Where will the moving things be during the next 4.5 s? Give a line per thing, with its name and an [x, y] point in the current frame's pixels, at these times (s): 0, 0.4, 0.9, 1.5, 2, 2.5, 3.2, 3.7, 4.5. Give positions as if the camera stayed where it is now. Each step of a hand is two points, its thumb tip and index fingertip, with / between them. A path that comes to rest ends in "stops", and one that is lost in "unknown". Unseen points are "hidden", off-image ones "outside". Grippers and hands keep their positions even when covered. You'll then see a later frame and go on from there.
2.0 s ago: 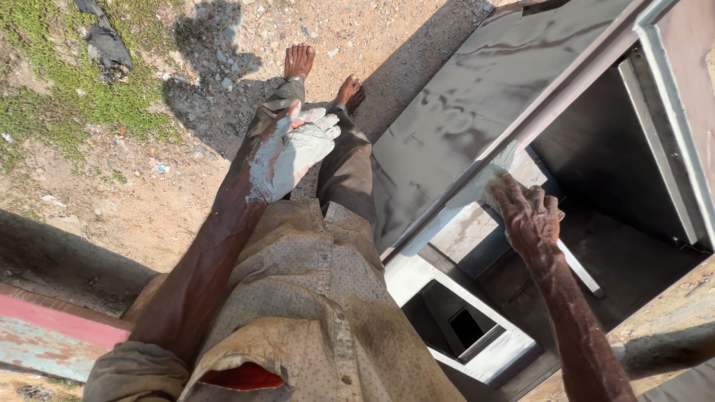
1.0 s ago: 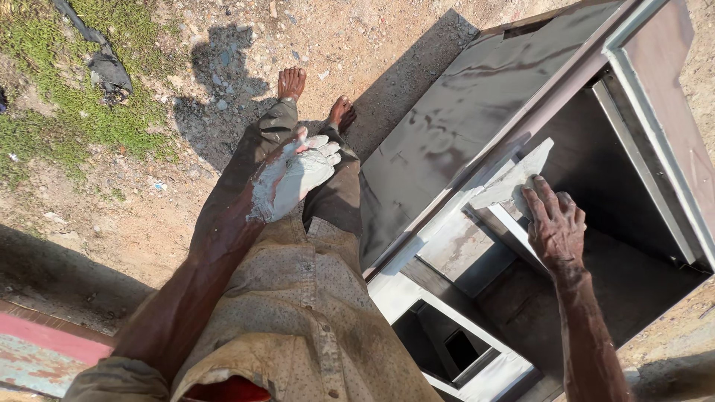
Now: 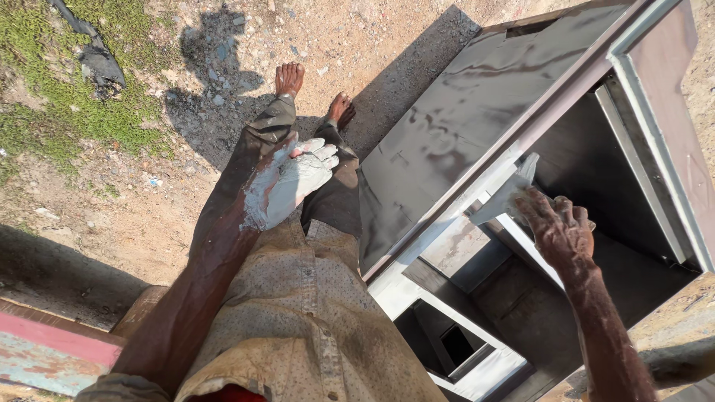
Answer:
wide T-shaped putty scraper: [508, 197] [528, 171] [547, 159] [521, 156] [567, 199] [496, 250] [610, 242] [616, 292] [616, 98]
lump of grey putty: [295, 183] [296, 186] [300, 182] [287, 180] [305, 179] [373, 204] [459, 74] outside outside
left hand: [292, 145]/[316, 143] [296, 149]/[320, 147] [305, 149]/[329, 147] [289, 151]/[304, 153] [303, 135]/[330, 138] [351, 113]/[444, 145] outside unknown
right hand: [540, 225]/[518, 201] [549, 200]/[538, 173] [567, 201]/[555, 172] [551, 186]/[528, 160] [592, 235]/[574, 196] [475, 304]/[475, 250] [525, 288]/[543, 247] [603, 281]/[601, 286] [650, 63]/[612, 104]

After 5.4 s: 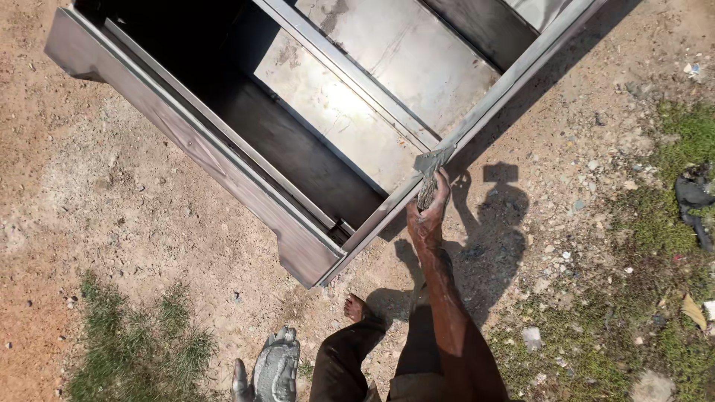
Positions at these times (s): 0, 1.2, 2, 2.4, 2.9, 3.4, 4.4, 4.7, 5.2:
wide T-shaped putty scraper: [430, 171] [605, 139] [566, 358] outside outside [533, 323] [382, 209] [376, 201] [373, 209]
lump of grey putty: [277, 373] [524, 231] outside outside outside outside [551, 261] [549, 221] [547, 242]
left hand: [242, 341]/[279, 322] [456, 243]/[490, 169] outside/[453, 358] outside outside outside [530, 287]/[508, 270] [529, 252]/[510, 236] [524, 275]/[498, 262]
right hand: [412, 193]/[437, 172] [670, 167]/[622, 178] [568, 315]/[574, 339] [539, 347]/outside [602, 398]/outside [576, 291]/[518, 324] [368, 184]/[376, 211] [360, 176]/[374, 201] [356, 185]/[368, 207]

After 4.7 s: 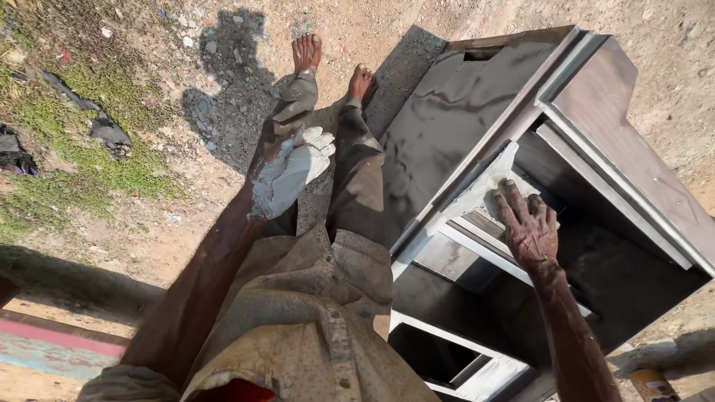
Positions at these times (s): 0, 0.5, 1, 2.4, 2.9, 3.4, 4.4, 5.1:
wide T-shaped putty scraper: [489, 186] [497, 182] [480, 178] [505, 170] [505, 159] [492, 166] [521, 156] [524, 170]
lump of grey putty: [290, 176] [299, 175] [283, 171] [304, 176] [305, 175] [289, 174] [299, 177] [303, 176]
left hand: [295, 135]/[313, 139] [306, 125]/[333, 124] [274, 131]/[303, 126] [302, 138]/[326, 137] [298, 133]/[327, 132] [272, 142]/[302, 132] [294, 141]/[303, 148] [299, 135]/[325, 136]
right hand: [511, 221]/[496, 193] [522, 220]/[508, 193] [513, 215]/[492, 185] [528, 201]/[514, 177] [541, 194]/[517, 167] [524, 197]/[501, 169] [546, 189]/[529, 161] [544, 204]/[534, 174]

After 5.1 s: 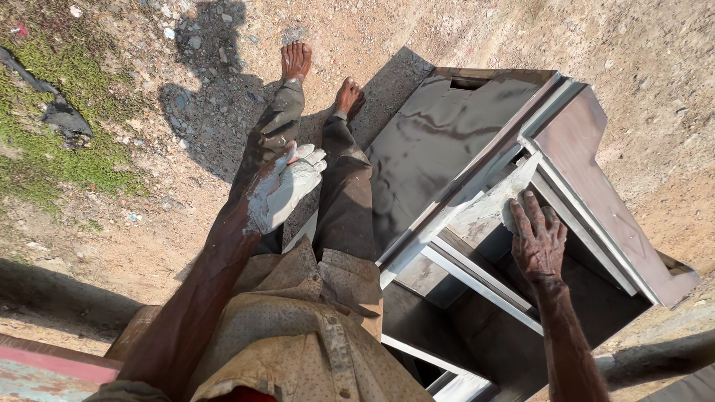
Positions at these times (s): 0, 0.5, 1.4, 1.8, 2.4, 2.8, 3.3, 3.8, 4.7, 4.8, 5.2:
wide T-shaped putty scraper: [503, 199] [508, 191] [495, 182] [492, 176] [510, 204] [498, 175] [491, 174] [525, 214] [414, 198] [523, 187] [628, 223]
lump of grey putty: [287, 190] [286, 185] [289, 181] [280, 174] [281, 172] [289, 171] [272, 165] [315, 176] [370, 48] hidden outside
left hand: [286, 147]/[313, 150] [282, 146]/[309, 144] [283, 140]/[314, 140] [268, 139]/[297, 134] [274, 126]/[306, 130] [277, 131]/[311, 123] [259, 121]/[293, 124] [319, 133]/[344, 137] unknown
right hand: [520, 233]/[513, 203] [521, 225]/[515, 197] [520, 219]/[505, 189] [527, 206]/[504, 178] [543, 235]/[520, 210] [536, 216]/[510, 183] [527, 205]/[504, 178] [548, 256]/[536, 216] [356, 301]/[442, 229] [435, 289]/[555, 215] [560, 266]/[588, 231]

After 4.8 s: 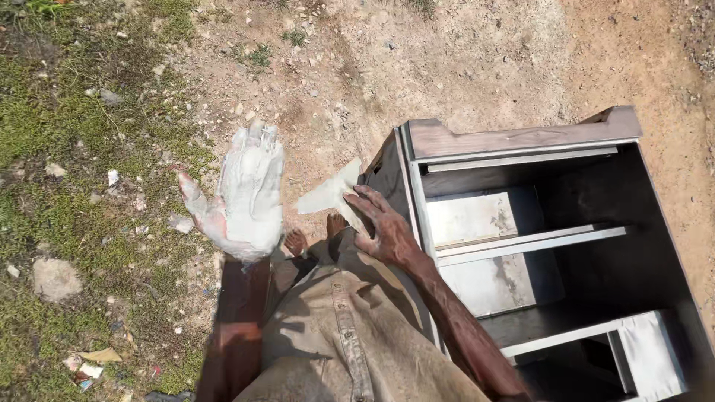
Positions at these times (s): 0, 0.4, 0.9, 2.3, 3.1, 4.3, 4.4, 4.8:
wide T-shaped putty scraper: [337, 195] [417, 165] [490, 221] [411, 195] [427, 278] outside outside [713, 1]
lump of grey putty: [252, 192] [350, 142] [396, 29] [392, 37] [449, 179] outside outside outside
left hand: [210, 169]/[268, 134] [326, 94]/[366, 104] outside/[423, 18] [430, 36]/[413, 66] [479, 167]/[468, 200] outside outside outside
right hand: [358, 239]/[350, 193] [418, 197]/[410, 179] [470, 210]/[484, 227] [401, 175]/[407, 197] [402, 262]/[418, 266] outside outside [714, 10]/outside

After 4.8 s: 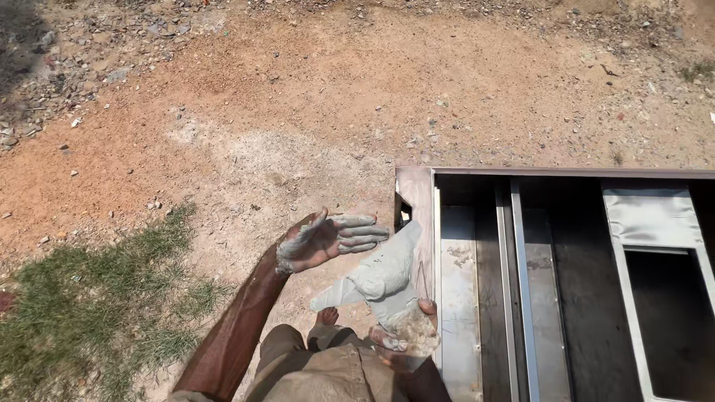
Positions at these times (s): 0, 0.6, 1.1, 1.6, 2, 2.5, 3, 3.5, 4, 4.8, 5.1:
wide T-shaped putty scraper: [388, 290] [387, 170] [391, 176] [459, 182] [465, 168] [458, 172] [463, 175] [468, 174] [461, 160] stops
lump of grey putty: [382, 276] [374, 150] [403, 139] [413, 131] [375, 145] [365, 149] [364, 152] [364, 160] [367, 148] [361, 144] [362, 141]
left hand: [317, 199]/[369, 214] [347, 128]/[379, 128] [408, 106]/[421, 135] [413, 104]/[429, 121] [375, 127]/[386, 140] [364, 133]/[373, 147] [362, 136]/[368, 148] [362, 144]/[367, 156] [365, 133]/[374, 146] [357, 129]/[368, 141] [359, 127]/[369, 138]
right hand: [409, 318]/[378, 297] [373, 207]/[385, 169] [395, 191]/[397, 185] [464, 192]/[459, 194] [458, 182]/[468, 168] [451, 187]/[459, 172] [457, 191]/[465, 173] [461, 192]/[471, 172] [454, 176]/[461, 160] stops

